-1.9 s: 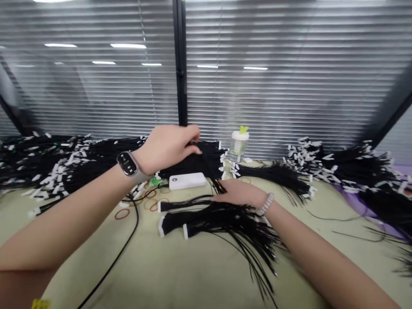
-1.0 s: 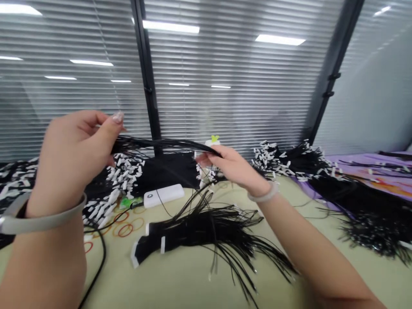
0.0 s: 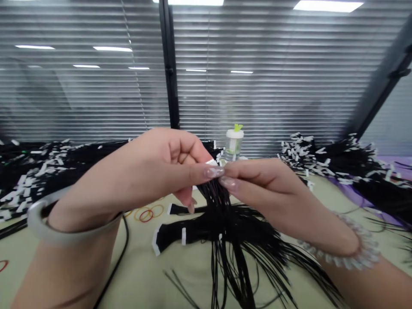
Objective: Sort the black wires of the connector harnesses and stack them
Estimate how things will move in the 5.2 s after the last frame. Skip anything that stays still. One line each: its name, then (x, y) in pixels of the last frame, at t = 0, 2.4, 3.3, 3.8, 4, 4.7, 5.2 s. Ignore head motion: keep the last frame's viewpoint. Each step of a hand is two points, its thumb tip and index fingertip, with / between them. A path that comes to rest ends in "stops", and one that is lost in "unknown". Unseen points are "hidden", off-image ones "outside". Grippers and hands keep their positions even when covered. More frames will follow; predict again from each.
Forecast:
black wire harness with white connectors: (220, 202) (196, 138) (245, 195) (247, 201) (248, 205) (254, 210) (263, 211)
left hand: (216, 170)/(210, 178) (162, 115)/(158, 123) (212, 152)/(190, 163) (216, 164)/(197, 173) (217, 170)/(200, 175) (232, 163)/(212, 175) (239, 153)/(216, 170)
right hand: (224, 182)/(222, 200) (252, 162)/(267, 169) (245, 174)/(245, 190) (257, 187)/(241, 194) (244, 201)/(225, 190) (222, 181)/(239, 194) (223, 192)/(235, 209)

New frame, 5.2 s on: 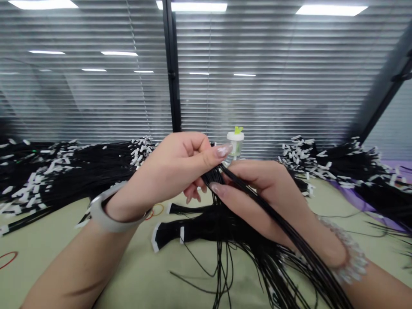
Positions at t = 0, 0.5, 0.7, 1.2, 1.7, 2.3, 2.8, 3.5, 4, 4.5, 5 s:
black wire harness with white connectors: (251, 206) (253, 210) (253, 213) (254, 216) (252, 215) (252, 216) (254, 216) (253, 194) (210, 199) (204, 181) (207, 173)
left hand: (231, 153)/(210, 169) (229, 163)/(210, 177) (229, 164)/(211, 176) (231, 164)/(211, 176) (230, 162)/(209, 174) (228, 164)/(209, 176) (230, 162)/(212, 175) (224, 150)/(201, 174) (201, 131)/(189, 186) unknown
right hand: (216, 188)/(228, 205) (219, 190)/(225, 206) (221, 190)/(228, 205) (225, 192)/(230, 203) (221, 190)/(223, 200) (221, 190)/(233, 200) (218, 189)/(213, 196) (224, 189)/(225, 196) (220, 178)/(216, 187) (229, 159)/(219, 167) (236, 164)/(236, 167)

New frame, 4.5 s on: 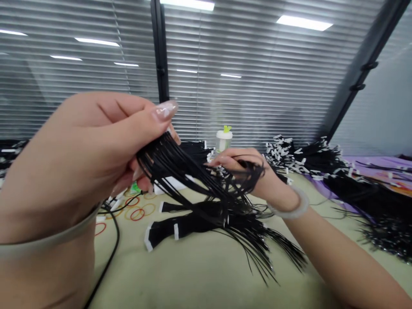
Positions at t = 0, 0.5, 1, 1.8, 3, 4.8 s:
black wire harness with white connectors: (200, 176) (202, 168) (212, 185) (187, 124) (310, 191) (247, 253)
right hand: (224, 154)/(214, 162) (227, 160)/(227, 163) (221, 171)/(227, 178) (243, 160)/(236, 156) unknown

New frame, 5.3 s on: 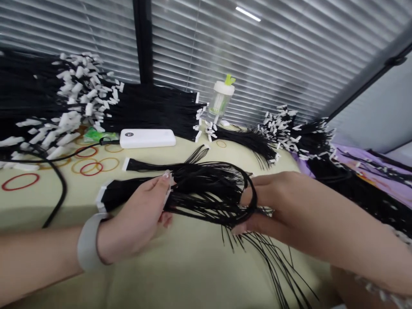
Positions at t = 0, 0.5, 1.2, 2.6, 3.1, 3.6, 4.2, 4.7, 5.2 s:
black wire harness with white connectors: (212, 206) (215, 234) (219, 245) (220, 231) (213, 234) (209, 238) (208, 242) (222, 231) (221, 232)
left hand: (178, 175)/(178, 192) (183, 181)/(182, 198) (185, 195)/(182, 213) (189, 184)/(182, 206) (186, 183)/(182, 206) (188, 185)/(183, 209) (192, 192)/(182, 215) (184, 181)/(181, 202) (181, 179)/(179, 198)

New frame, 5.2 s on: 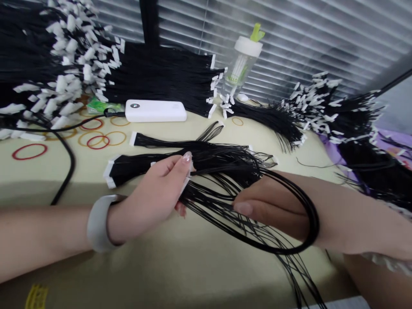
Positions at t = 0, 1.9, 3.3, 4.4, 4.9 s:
black wire harness with white connectors: (241, 219) (240, 229) (229, 225) (235, 227) (251, 270)
left hand: (195, 157)/(192, 178) (203, 168)/(194, 191) (202, 167)/(192, 193) (204, 173)/(194, 196) (211, 208)/(198, 238)

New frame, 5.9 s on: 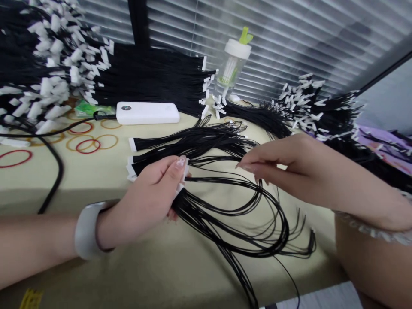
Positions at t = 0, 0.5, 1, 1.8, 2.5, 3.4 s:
right hand: (251, 170)/(245, 176) (242, 210)/(269, 198) (246, 225)/(284, 225) (236, 203)/(245, 210) (214, 202)/(229, 217) (292, 103)/(290, 86)

